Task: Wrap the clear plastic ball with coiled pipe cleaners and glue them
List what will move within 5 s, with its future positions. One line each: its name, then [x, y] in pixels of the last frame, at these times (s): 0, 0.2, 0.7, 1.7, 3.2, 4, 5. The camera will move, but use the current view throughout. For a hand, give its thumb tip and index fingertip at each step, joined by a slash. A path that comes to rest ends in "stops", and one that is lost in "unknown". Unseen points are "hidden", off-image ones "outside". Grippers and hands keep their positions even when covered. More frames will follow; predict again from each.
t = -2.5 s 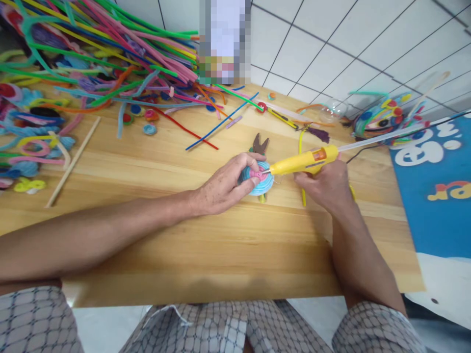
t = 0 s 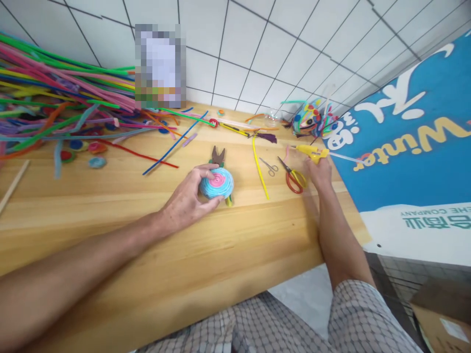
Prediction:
small silver scissors: [269, 168] [269, 168] [266, 165] [225, 171] [224, 174] [222, 177] [225, 183]
left hand: [220, 196]/[215, 179] [220, 195]/[214, 176] [222, 197]/[218, 172] [216, 197]/[224, 172] stops
right hand: [306, 158]/[308, 157] [305, 163]/[309, 161] [268, 167]/[268, 167] [231, 176]/[230, 177] [236, 175]/[230, 175] [233, 180]/[224, 181] [233, 185]/[224, 186]

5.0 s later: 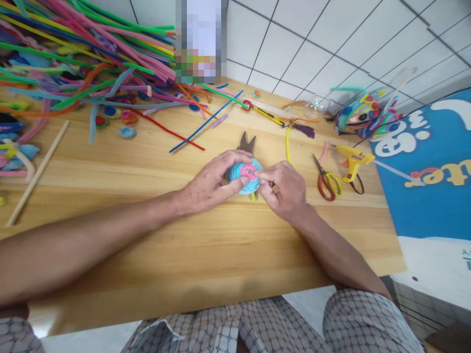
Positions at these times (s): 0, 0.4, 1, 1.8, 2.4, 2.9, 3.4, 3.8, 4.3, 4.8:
small silver scissors: [262, 177] [263, 178] [263, 177] [263, 182] [266, 185] [293, 161] [301, 159] stops
left hand: [247, 183]/[253, 166] [252, 176]/[251, 169] [249, 176]/[252, 168] [248, 177]/[249, 176] [249, 177]/[250, 177] [250, 177]/[250, 176] [249, 177]/[250, 175] [248, 176]/[250, 175] [246, 176]/[247, 176] [246, 177]/[244, 164]
right hand: [263, 180]/[254, 179] [264, 179]/[254, 178] [266, 178]/[255, 177] [255, 180]/[255, 183] [258, 183]/[256, 184] [290, 163]/[289, 161] [252, 188]/[252, 176] [252, 186]/[250, 178] [253, 187]/[246, 178] [250, 190]/[249, 176]

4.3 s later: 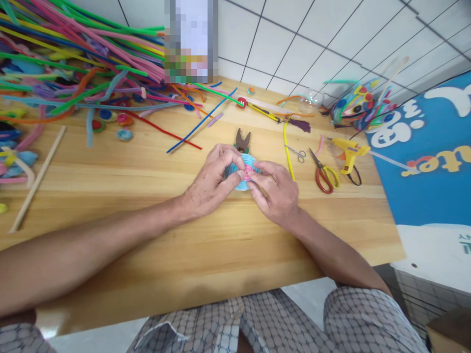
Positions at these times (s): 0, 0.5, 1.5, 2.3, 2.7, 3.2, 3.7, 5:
left hand: [244, 173]/[244, 172] [244, 173]/[242, 160] [243, 173]/[241, 161] [244, 171]/[239, 162] [246, 170]/[239, 163] stops
right hand: [251, 183]/[244, 174] [249, 186]/[246, 172] [247, 186]/[248, 172] [247, 187]/[246, 178] [248, 189]/[244, 178] [248, 189]/[243, 179] [248, 188]/[248, 175] [246, 191]/[252, 168]

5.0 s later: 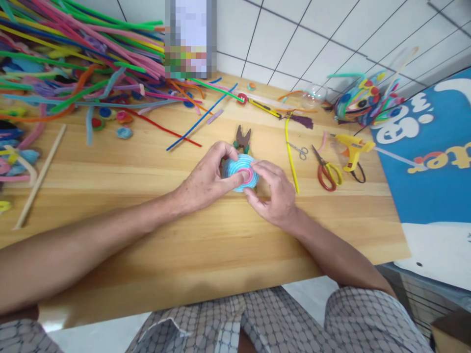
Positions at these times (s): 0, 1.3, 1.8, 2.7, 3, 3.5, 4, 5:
left hand: [250, 174]/[236, 163] [248, 182]/[249, 160] [245, 185]/[246, 159] [247, 188]/[251, 164] stops
right hand: [246, 188]/[252, 165] [237, 192]/[250, 158] [238, 192]/[249, 160] [244, 188]/[248, 164] stops

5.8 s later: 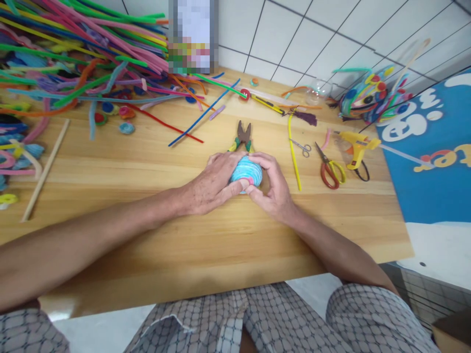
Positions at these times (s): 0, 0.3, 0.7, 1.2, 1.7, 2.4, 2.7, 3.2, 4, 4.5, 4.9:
clear plastic ball with blue and pink pipe cleaner coil: [247, 174] [247, 171] [243, 163] [246, 167] [246, 167] [246, 171] [247, 169] [246, 166] [248, 163] [246, 167] [245, 168]
left hand: [248, 186]/[253, 161] [250, 184]/[250, 154] [244, 167]/[241, 143] [248, 178]/[245, 148] [247, 179]/[247, 149] [252, 180]/[249, 156] [252, 186]/[249, 152] [250, 179]/[249, 147] [250, 174]/[251, 144] [252, 179]/[247, 145] [256, 186]/[248, 147]
right hand: [244, 187]/[247, 160] [245, 188]/[258, 151] [246, 191]/[258, 149] [245, 181]/[254, 152] [245, 182]/[252, 151] [246, 183]/[253, 159] [248, 180]/[253, 155] [244, 183]/[252, 147] [243, 184]/[256, 144] stops

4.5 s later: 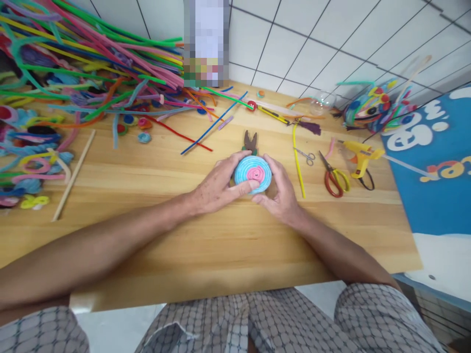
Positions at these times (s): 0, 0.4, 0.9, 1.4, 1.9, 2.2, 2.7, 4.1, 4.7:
clear plastic ball with blue and pink pipe cleaner coil: [252, 175] [252, 176] [251, 179] [255, 172] [257, 171] [256, 170] [263, 166] [256, 153] [251, 160]
left hand: [258, 187]/[254, 154] [262, 194]/[254, 156] [255, 191]/[254, 157] [255, 198]/[253, 151] [258, 188]/[255, 159] [257, 195]/[256, 148] [255, 194]/[254, 143] [249, 177]/[245, 138] [243, 167]/[243, 149]
right hand: [249, 200]/[261, 156] [246, 198]/[263, 157] [242, 198]/[265, 158] [247, 191]/[271, 154] [251, 195]/[265, 153] [252, 191]/[265, 153] [273, 179]/[267, 150] [260, 157]/[257, 144] [257, 173]/[254, 142]

